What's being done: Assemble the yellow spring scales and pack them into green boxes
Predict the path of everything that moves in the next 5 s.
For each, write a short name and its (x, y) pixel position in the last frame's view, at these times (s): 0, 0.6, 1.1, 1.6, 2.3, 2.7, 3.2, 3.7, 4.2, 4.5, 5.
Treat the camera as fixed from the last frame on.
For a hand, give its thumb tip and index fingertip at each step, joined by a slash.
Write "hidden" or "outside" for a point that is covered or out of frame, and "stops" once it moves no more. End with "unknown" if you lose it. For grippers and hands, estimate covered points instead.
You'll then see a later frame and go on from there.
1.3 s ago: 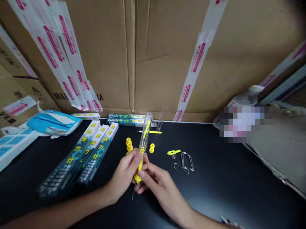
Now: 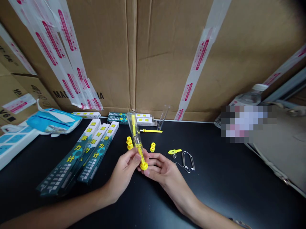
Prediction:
clear tube spring scale with yellow insert: (138, 142) (135, 143) (133, 142) (129, 142) (135, 141) (139, 141) (136, 141) (138, 144) (137, 145) (134, 145) (127, 144)
left hand: (145, 152)/(148, 157) (145, 153)/(148, 155) (142, 151)/(146, 153) (139, 150)/(144, 151) (143, 151)/(148, 155) (146, 154)/(150, 152) (147, 155)/(148, 154) (149, 158)/(150, 160) (151, 160)/(154, 164) (151, 159)/(152, 162) (143, 153)/(145, 153)
right hand: (143, 172)/(146, 158) (143, 173)/(146, 160) (147, 170)/(148, 159) (140, 175)/(144, 160) (139, 172)/(137, 174) (141, 170)/(141, 178) (143, 167)/(140, 178) (146, 167)/(143, 175) (149, 165)/(147, 180) (150, 163)/(146, 179) (152, 160)/(146, 172)

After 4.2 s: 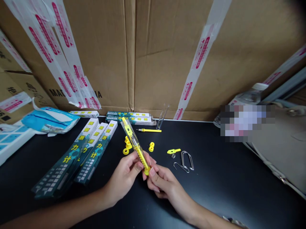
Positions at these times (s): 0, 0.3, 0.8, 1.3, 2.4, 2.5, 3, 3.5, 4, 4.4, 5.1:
clear tube spring scale with yellow insert: (136, 145) (133, 145) (126, 144) (128, 145) (146, 151) (149, 151) (156, 158) (156, 159) (152, 158) (146, 164) (139, 172)
left hand: (149, 160)/(152, 164) (149, 160)/(150, 162) (142, 154)/(143, 153) (144, 158)/(147, 159) (151, 169)/(153, 155) (151, 170)/(154, 157) (152, 173)/(155, 165) (150, 174)/(155, 159) (147, 169)/(151, 160) (146, 173)/(147, 160) (139, 177)/(141, 171)
right hand: (148, 166)/(145, 180) (148, 163)/(144, 179) (151, 160)/(144, 172) (144, 183)/(149, 157) (146, 172)/(149, 149) (146, 172)/(148, 149) (148, 172)/(145, 159) (153, 165)/(145, 157) (150, 164)/(141, 154) (151, 169)/(134, 166) (123, 148)/(132, 143)

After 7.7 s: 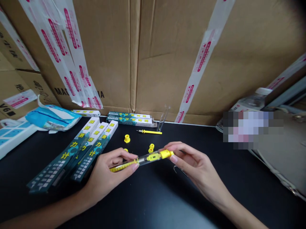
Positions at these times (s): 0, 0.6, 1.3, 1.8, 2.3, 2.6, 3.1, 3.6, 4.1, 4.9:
yellow flanged end cap: (166, 154) (164, 154) (164, 157) (160, 160) (161, 157) (157, 150) (157, 151) (157, 153) stops
small yellow nut: (151, 150) (151, 150) (151, 150) (151, 150) (151, 150) (151, 150) (157, 150) (167, 151) (165, 153) (164, 152)
left hand: (137, 164)/(134, 163) (137, 165)/(133, 164) (138, 167)/(131, 169) (138, 167)/(134, 170) (142, 170)/(145, 169) (137, 160)/(141, 163) (139, 161)/(139, 163) (139, 163)/(139, 166) (139, 166)/(140, 169) (138, 164)/(138, 167)
right hand: (171, 157)/(168, 150) (168, 156)/(166, 150) (166, 160)/(165, 152) (163, 162)/(160, 156) (163, 162)/(161, 153) (174, 149)/(168, 141) (158, 158)/(156, 160) (168, 150)/(165, 148) (165, 153)/(162, 150) (163, 156)/(160, 149)

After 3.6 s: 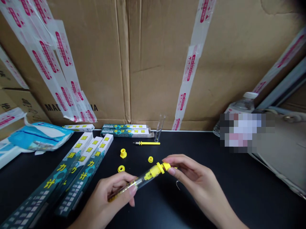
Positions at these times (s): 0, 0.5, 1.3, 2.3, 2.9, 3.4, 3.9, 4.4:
right hand: (168, 167)/(164, 163) (165, 169)/(162, 165) (163, 174)/(159, 165) (161, 173)/(158, 167) (166, 169)/(157, 164) (166, 170)/(157, 158) (161, 177)/(162, 171) (162, 178)/(161, 169)

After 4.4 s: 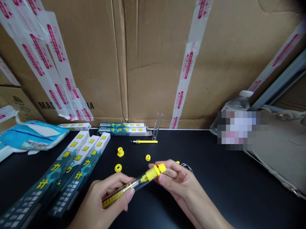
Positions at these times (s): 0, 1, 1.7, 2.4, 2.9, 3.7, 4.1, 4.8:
left hand: (133, 188)/(136, 189) (133, 188)/(136, 188) (131, 191)/(134, 176) (133, 187)/(135, 178) (135, 193)/(136, 179) stops
right hand: (158, 176)/(158, 167) (161, 178)/(156, 160) (157, 180)/(155, 158) (159, 176)/(158, 162) (159, 178)/(158, 165) (158, 178)/(153, 164) (159, 180)/(162, 175) (158, 183)/(153, 169)

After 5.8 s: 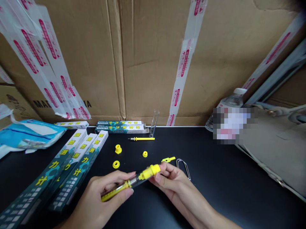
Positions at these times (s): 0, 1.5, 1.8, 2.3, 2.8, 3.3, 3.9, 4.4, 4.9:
left hand: (133, 188)/(135, 177) (132, 190)/(134, 179) (133, 189)/(135, 178) (133, 189)/(135, 177) (133, 188)/(135, 176) (133, 187)/(135, 175) (133, 190)/(135, 178) (133, 184)/(134, 167) (135, 187)/(136, 177)
right hand: (154, 175)/(160, 174) (155, 175)/(151, 165) (154, 176)/(152, 170) (155, 175)/(154, 171) (155, 174)/(151, 163) (155, 173)/(150, 162) (154, 176)/(152, 168) (155, 171)/(151, 157) (154, 170)/(151, 162)

